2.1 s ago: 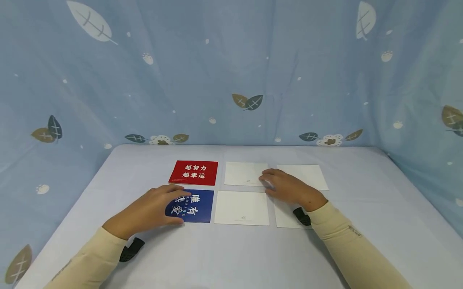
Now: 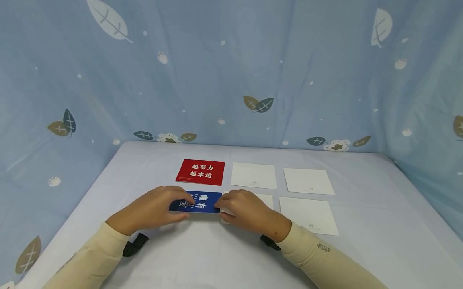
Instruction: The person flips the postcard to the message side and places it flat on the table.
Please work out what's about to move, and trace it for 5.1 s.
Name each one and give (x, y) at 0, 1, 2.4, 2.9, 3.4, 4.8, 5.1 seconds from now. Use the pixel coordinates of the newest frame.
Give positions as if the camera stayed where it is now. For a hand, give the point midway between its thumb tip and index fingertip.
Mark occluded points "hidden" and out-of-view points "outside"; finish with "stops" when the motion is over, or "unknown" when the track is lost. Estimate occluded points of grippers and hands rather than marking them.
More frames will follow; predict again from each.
left hand: (187, 213) (167, 208) (169, 193) (170, 188) (171, 191) (175, 188) (184, 176)
right hand: (215, 214) (216, 212) (217, 201) (216, 200) (215, 200) (217, 230) (217, 231)

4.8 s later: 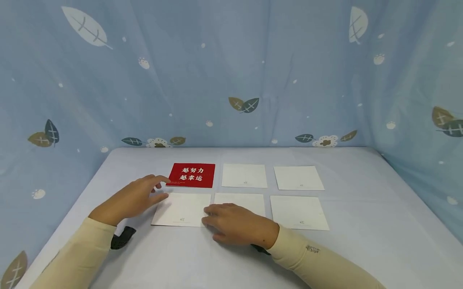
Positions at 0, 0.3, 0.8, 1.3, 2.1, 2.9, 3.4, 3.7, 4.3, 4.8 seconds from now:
left hand: (165, 192) (173, 180) (179, 182) (178, 182) (176, 184) (174, 184) (170, 178) (169, 177) (169, 170) (167, 162)
right hand: (207, 233) (207, 233) (207, 231) (207, 190) (203, 185) (204, 181) (206, 180) (207, 180) (209, 175) (206, 175)

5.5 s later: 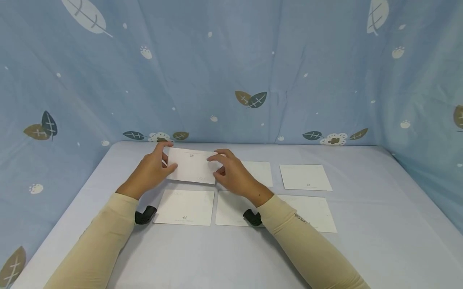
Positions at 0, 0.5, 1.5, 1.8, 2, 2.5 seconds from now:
red postcard with white back: (192, 165) (192, 169) (193, 175) stops
left hand: (171, 154) (174, 162) (176, 172) (178, 173) stops
right hand: (208, 167) (206, 180) (206, 197) stops

